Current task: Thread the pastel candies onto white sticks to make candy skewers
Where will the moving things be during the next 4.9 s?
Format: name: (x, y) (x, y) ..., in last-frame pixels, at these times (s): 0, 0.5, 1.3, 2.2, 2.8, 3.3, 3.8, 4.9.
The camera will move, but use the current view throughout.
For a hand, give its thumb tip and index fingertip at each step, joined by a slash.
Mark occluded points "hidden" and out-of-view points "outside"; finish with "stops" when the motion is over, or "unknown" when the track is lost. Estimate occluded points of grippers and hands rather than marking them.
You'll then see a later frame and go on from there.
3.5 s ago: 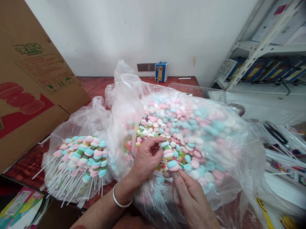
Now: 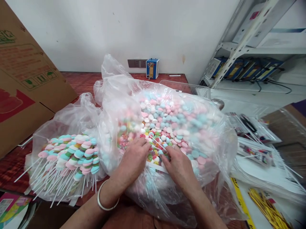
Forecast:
white stick for candy skewer: (163, 148) (176, 150) (177, 150) (172, 149) (163, 155) (161, 158) (170, 157) (168, 165)
pink, white and blue macaron candy: hidden hidden (164, 153) (159, 146) (155, 140) (156, 146) (166, 154) (164, 163)
left hand: (149, 148)/(150, 152) (146, 146)/(149, 149) (167, 149)/(163, 144) (164, 149)/(163, 142) (160, 144)/(157, 136) (157, 151)/(159, 143) (143, 151)/(150, 145) (145, 154)/(148, 151)
right hand: (165, 155)/(164, 157) (169, 153)/(169, 156) (166, 155)/(165, 154) (168, 153)/(165, 153) (167, 168)/(164, 177) (162, 164)/(158, 177) (176, 162)/(172, 159) (171, 169)/(171, 171)

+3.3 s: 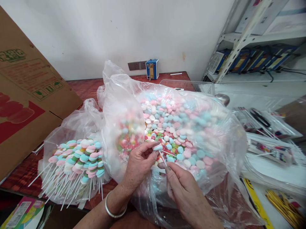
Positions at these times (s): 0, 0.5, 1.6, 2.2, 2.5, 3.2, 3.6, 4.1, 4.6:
white stick for candy skewer: (164, 160) (174, 158) (173, 167) (170, 167) (168, 164) (164, 160) (159, 151) (165, 152) (182, 146)
pink, white and blue macaron candy: (158, 148) (169, 155) (168, 164) (166, 164) (164, 161) (161, 156) (163, 153) (170, 158) (185, 144)
yellow-green gummy candy: hidden hidden hidden hidden hidden hidden hidden (166, 153) (180, 145)
left hand: (160, 152)/(161, 144) (146, 153)/(153, 147) (148, 156)/(151, 153) (149, 159)/(152, 160) (149, 153)/(151, 156) (148, 151)/(151, 150) (150, 147)/(148, 140) (168, 152)/(169, 156) (169, 145)/(173, 146)
right hand: (164, 167)/(162, 179) (180, 164)/(176, 160) (176, 171)/(175, 173) (177, 172)/(175, 177) (181, 172)/(175, 175) (173, 166)/(169, 169) (167, 162)/(160, 161) (173, 168)/(167, 173) (183, 151)/(184, 154)

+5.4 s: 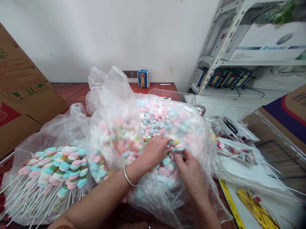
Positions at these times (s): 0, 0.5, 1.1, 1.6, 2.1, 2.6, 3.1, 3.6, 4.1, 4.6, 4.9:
white stick for candy skewer: (180, 149) (182, 153) (178, 157) (173, 156) (160, 159) (159, 158) (160, 156) (160, 154) (156, 153) (156, 152) (149, 154)
pink, white and blue macaron candy: (179, 147) (181, 150) (178, 153) (173, 154) (164, 167) (162, 165) (162, 159) (162, 155) (159, 157) (159, 155) (153, 157)
yellow-green gummy candy: (176, 142) (180, 144) (176, 147) (170, 148) (161, 161) (159, 159) (159, 154) hidden hidden hidden hidden
blue and white macaron candy: hidden (167, 155) (167, 158) (159, 152) (154, 144) (155, 146) (156, 149) (157, 151) (153, 148) (153, 148) (145, 150)
left hand: (167, 146)/(168, 145) (167, 152)/(167, 152) (168, 159)/(169, 153) (164, 155)/(162, 149) (158, 148)/(156, 141) (158, 151)/(158, 143) (157, 155)/(160, 148) (127, 148)/(128, 139) (132, 137)/(135, 139) (126, 146)/(128, 147) (117, 148)/(120, 147)
right hand: (175, 152)/(173, 148) (176, 155)/(170, 151) (169, 160)/(166, 150) (168, 159)/(165, 161) (165, 172)/(166, 189) (160, 169)/(158, 182) (159, 164)/(158, 176) (165, 161)/(163, 165) (164, 163)/(161, 166) (164, 162)/(161, 164) (159, 164)/(156, 161)

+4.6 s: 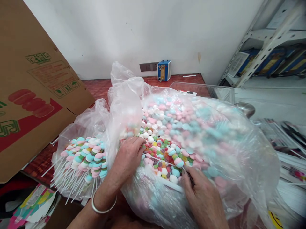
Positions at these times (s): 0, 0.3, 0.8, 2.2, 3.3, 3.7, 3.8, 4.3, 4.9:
white stick for candy skewer: (175, 158) (167, 159) (167, 159) (159, 159) (168, 157) (164, 158) (162, 159) stops
pink, white and blue macaron candy: (179, 162) (172, 163) (172, 164) (161, 165) (170, 161) (166, 163) (165, 164) stops
blue and white macaron candy: (172, 152) (163, 153) (163, 154) (156, 150) (165, 151) (161, 152) stops
left hand: (143, 147)/(145, 147) (134, 147)/(137, 147) (144, 143)/(146, 147) (151, 144)/(155, 144) (150, 144)/(149, 145) (144, 142)/(147, 145) (144, 141)/(147, 144) (152, 142)/(150, 144) (153, 147)/(151, 145)
right hand: (185, 172)/(181, 172) (180, 174)/(175, 168) (178, 175)/(174, 171) (168, 180)/(162, 175) (177, 172)/(171, 172) (172, 173)/(169, 178) (171, 173)/(167, 177) (172, 176)/(167, 176) (170, 177)/(167, 181)

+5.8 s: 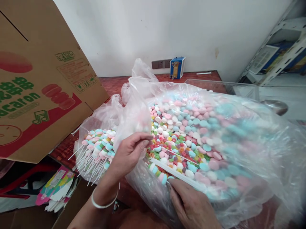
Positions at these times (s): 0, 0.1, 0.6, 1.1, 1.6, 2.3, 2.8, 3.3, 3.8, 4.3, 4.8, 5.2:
white stick for candy skewer: (158, 174) (158, 175) (172, 162) (174, 160) (183, 162) (186, 125) (175, 128) (184, 125) (185, 129) (189, 128) (184, 151) (185, 153)
pink, white and blue macaron candy: (163, 179) (162, 180) (176, 167) (178, 166) (184, 169) (188, 130) (178, 132) (186, 129) (187, 135) (191, 136) (192, 161) (192, 163)
blue and white macaron candy: (154, 169) (153, 170) (167, 156) (171, 153) (182, 158) (185, 121) (173, 125) (183, 121) (183, 126) (189, 125) (183, 151) (184, 152)
green gummy candy: hidden hidden hidden (166, 148) (175, 132) (183, 116) (170, 122) (180, 118) (180, 121) (186, 120) (179, 145) (179, 146)
white and blue macaron candy: hidden hidden hidden hidden hidden hidden hidden (165, 131) (178, 144) (181, 143) (173, 134) (175, 137)
left hand: (147, 141)/(152, 138) (153, 139)/(159, 134) (150, 143)/(152, 143) (168, 148)/(167, 143) (181, 145)/(190, 157) (158, 133)/(162, 132) (161, 135)/(165, 132) (169, 138)/(173, 137) (179, 144)/(177, 144) (186, 147)/(184, 141) (177, 138)/(173, 131) (179, 141)/(175, 133)
right hand: (172, 188)/(166, 188) (173, 190)/(167, 188) (183, 179)/(177, 177) (184, 178)/(177, 174) (187, 179)/(179, 172) (186, 138)/(188, 146) (179, 139)/(175, 139) (182, 136)/(179, 134) (183, 143)/(178, 138) (184, 143)/(181, 137) (192, 170)/(194, 185) (192, 169)/(195, 187)

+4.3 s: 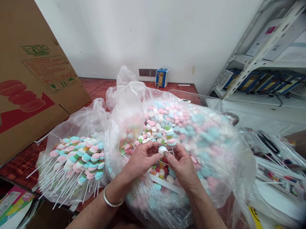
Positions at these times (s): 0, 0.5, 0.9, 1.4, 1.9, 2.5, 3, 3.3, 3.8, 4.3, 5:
white stick for candy skewer: (170, 135) (165, 158) (166, 159) (166, 158) (160, 155) (158, 161) (72, 148) hidden hidden hidden hidden
pink, white and blue macaron candy: (172, 142) (172, 167) (172, 169) (171, 168) (165, 163) (163, 172) hidden hidden hidden hidden hidden
blue and white macaron candy: (170, 132) (164, 157) (165, 158) (165, 157) (159, 154) (159, 160) hidden hidden hidden hidden hidden
green gummy candy: (168, 128) (161, 152) (161, 152) (162, 151) (157, 149) hidden hidden hidden hidden hidden hidden
white and blue macaron candy: (163, 150) (156, 142) (158, 144) (161, 147) (155, 144) (152, 147) (63, 141) hidden hidden hidden hidden
left hand: (167, 154)/(165, 148) (159, 145)/(156, 138) (161, 148)/(158, 140) (161, 151)/(163, 144) (152, 134)/(158, 135) (159, 141)/(158, 145) (94, 137)/(98, 133) (81, 133)/(83, 141) (67, 134)/(79, 140) (166, 199)/(167, 190) (168, 191)/(164, 184)
right hand: (165, 150)/(163, 144) (171, 176)/(173, 191) (172, 174)/(174, 192) (170, 172)/(164, 182) (164, 171)/(159, 176) (166, 186)/(161, 179) (162, 177)/(158, 168) (174, 176)/(172, 172) (173, 174)/(171, 169) (164, 164)/(161, 160) (165, 163)/(164, 162)

